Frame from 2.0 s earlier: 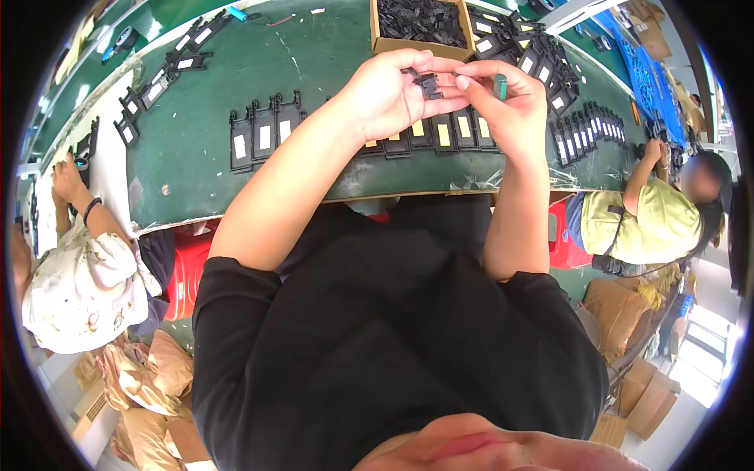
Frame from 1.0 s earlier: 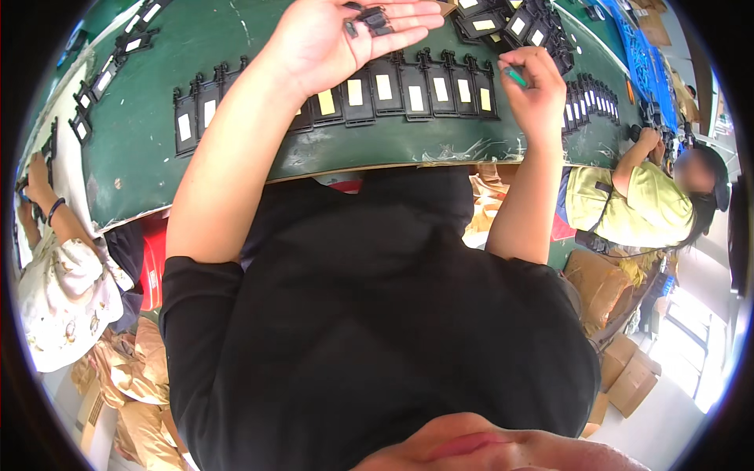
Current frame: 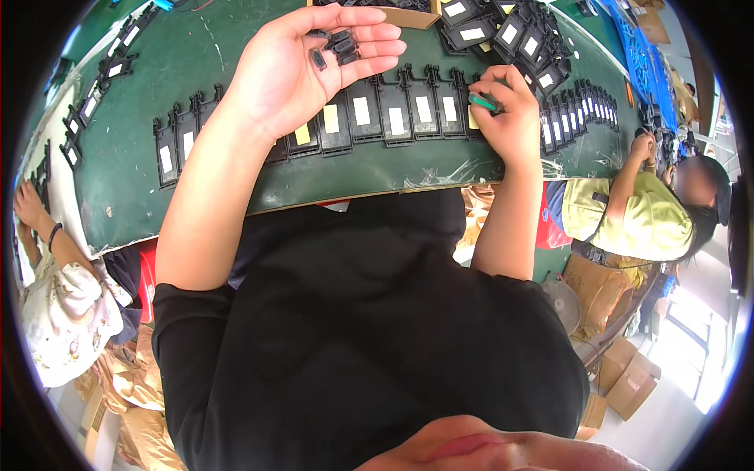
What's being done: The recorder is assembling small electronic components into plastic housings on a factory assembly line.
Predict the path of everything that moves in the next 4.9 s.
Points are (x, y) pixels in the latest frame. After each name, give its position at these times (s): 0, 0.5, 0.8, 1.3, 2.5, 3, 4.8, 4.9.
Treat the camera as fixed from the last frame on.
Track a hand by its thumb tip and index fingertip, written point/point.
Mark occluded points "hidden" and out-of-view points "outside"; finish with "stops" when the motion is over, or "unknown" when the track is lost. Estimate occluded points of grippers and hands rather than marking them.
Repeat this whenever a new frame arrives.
green hand tool: (483, 104) (484, 105) (482, 101) (473, 105) (470, 105) (469, 104) (408, 102) (412, 103)
handful of small black components: (337, 47) (338, 46) (340, 47) (337, 51) (317, 38) (321, 40) (377, 65) (379, 66)
left hand: (334, 11)/(376, 23) (334, 10)/(374, 21) (339, 9)/(378, 22) (338, 11)/(381, 23) (303, 3)/(346, 4) (309, 3)/(351, 7) (377, 32)/(417, 46) (378, 33)/(418, 48)
right hand: (477, 102)/(477, 88) (477, 105)/(473, 88) (479, 102)/(474, 86) (471, 108)/(469, 91) (471, 110)/(471, 90) (470, 109)/(468, 89) (414, 94)/(380, 70) (417, 95)/(386, 70)

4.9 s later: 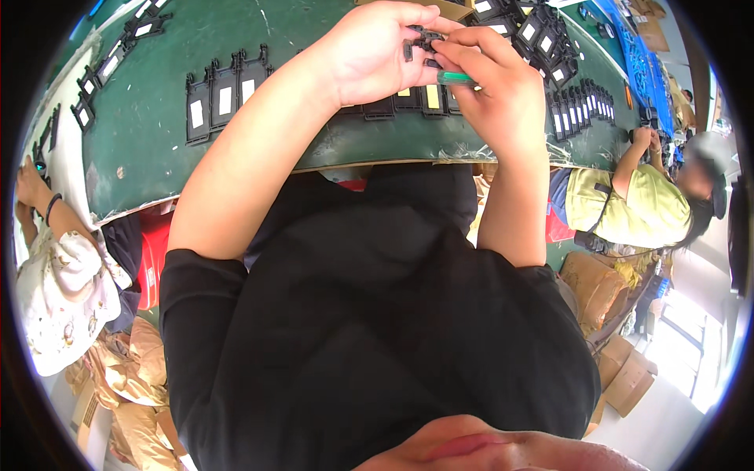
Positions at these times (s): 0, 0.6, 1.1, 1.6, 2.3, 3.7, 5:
green hand tool: (456, 78) (509, 73) (489, 72) (487, 81) (510, 102) (441, 95) (559, 76)
handful of small black components: (424, 45) (392, 22) (396, 22) (395, 22) (414, 33) (413, 34) (407, 29)
left hand: (426, 16)/(459, 33) outside outside/(437, 5) outside/(436, 7) (422, 4)/(454, 22) (420, 8)/(456, 23) outside/(456, 10)
right hand: (458, 72)/(437, 46) (498, 70)/(497, 59) (481, 74)/(481, 63) (482, 83)/(475, 69) (486, 72)/(490, 62) (426, 69)/(409, 48) (528, 46)/(538, 44)

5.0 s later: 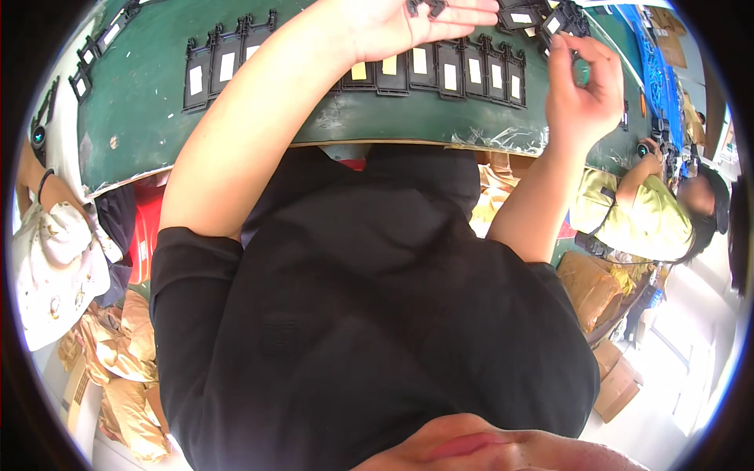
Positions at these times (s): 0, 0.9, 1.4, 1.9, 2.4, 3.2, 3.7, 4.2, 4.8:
green hand tool: (582, 72) (493, 60) (487, 68) (507, 81) (468, 48) (476, 49) (466, 56) (462, 61) (482, 37)
handful of small black components: (426, 6) outside outside (431, 11) (444, 32) (422, 9) outside outside (434, 18)
left hand: outside outside outside outside/(472, 3) (457, 11)/(481, 25) outside outside outside outside/(480, 7)
right hand: (553, 38)/(564, 37) (483, 62)/(477, 47) (482, 69)/(474, 50) (478, 52)/(481, 37) (464, 48)/(456, 27) (470, 51)/(463, 36) (467, 59)/(457, 42) (460, 64)/(451, 47) (456, 20)/(458, 2)

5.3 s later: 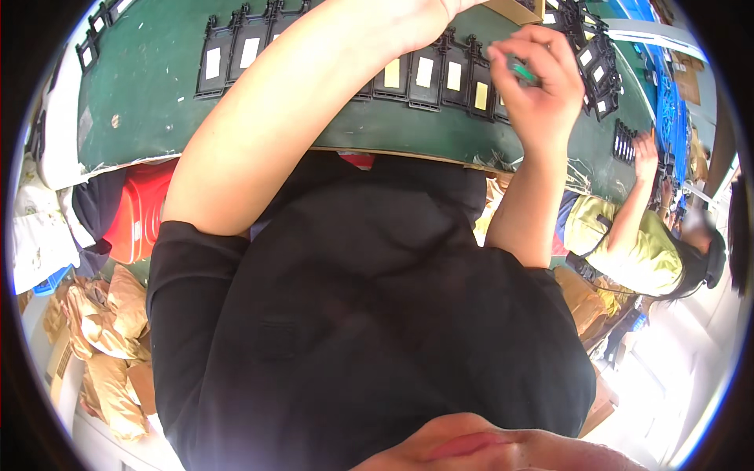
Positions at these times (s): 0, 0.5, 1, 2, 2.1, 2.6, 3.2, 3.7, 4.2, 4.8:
green hand tool: (522, 72) (481, 62) (478, 66) (545, 80) (556, 88) (527, 61) (502, 42) (455, 58) stops
handful of small black components: (477, 20) (468, 3) outside (468, 7) (479, 14) (474, 13) hidden hidden hidden hidden
left hand: outside outside outside outside outside/(524, 4) outside/(533, 14) outside outside outside outside
right hand: (494, 51)/(500, 41) (471, 62)/(469, 44) (471, 66)/(461, 46) (523, 52)/(526, 46) (529, 47)/(534, 34) (511, 50)/(511, 30) (480, 32)/(483, 16) (447, 58)/(444, 43) (446, 62)/(442, 48) (452, 67)/(444, 51)

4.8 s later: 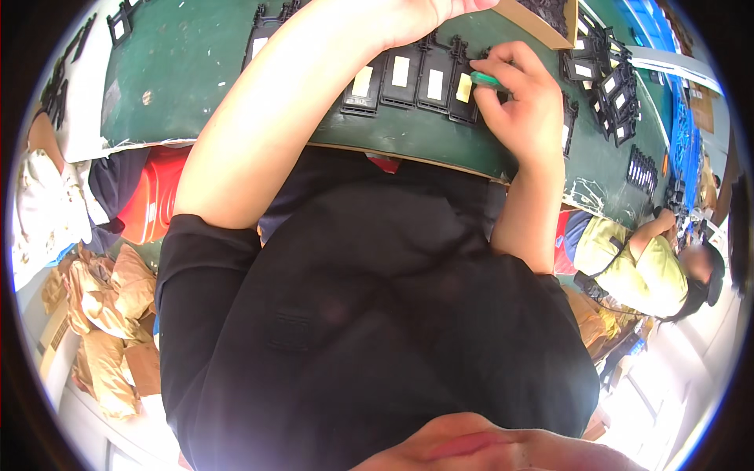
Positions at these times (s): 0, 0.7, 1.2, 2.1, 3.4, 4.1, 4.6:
green hand tool: (485, 79) (492, 56) (498, 32) (457, 51) (515, 60) (530, 47) (493, 40)
handful of small black components: hidden outside (454, 1) hidden (460, 12) outside hidden
left hand: outside outside outside outside outside/(518, 9) outside outside
right hand: (486, 83)/(480, 67) (525, 22)/outside (484, 28)/outside (449, 55)/(450, 43) (485, 21)/(489, 1) (499, 20)/(500, 9) (454, 21)/(460, 10)

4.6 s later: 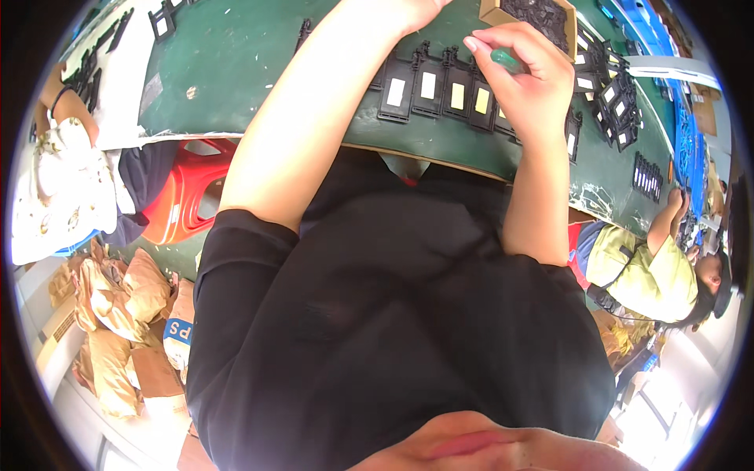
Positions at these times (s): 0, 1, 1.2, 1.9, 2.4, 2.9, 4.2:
green hand tool: (504, 58) (451, 66) (449, 70) (485, 70) (497, 59) (430, 62) (416, 87)
left hand: outside outside outside outside outside/(519, 16) outside outside
right hand: (471, 42)/(476, 33) (447, 69)/(444, 58) (447, 74)/(443, 63) (471, 62)/(466, 52) (473, 39)/(477, 23) (420, 68)/(421, 58) (411, 86)/(410, 73)

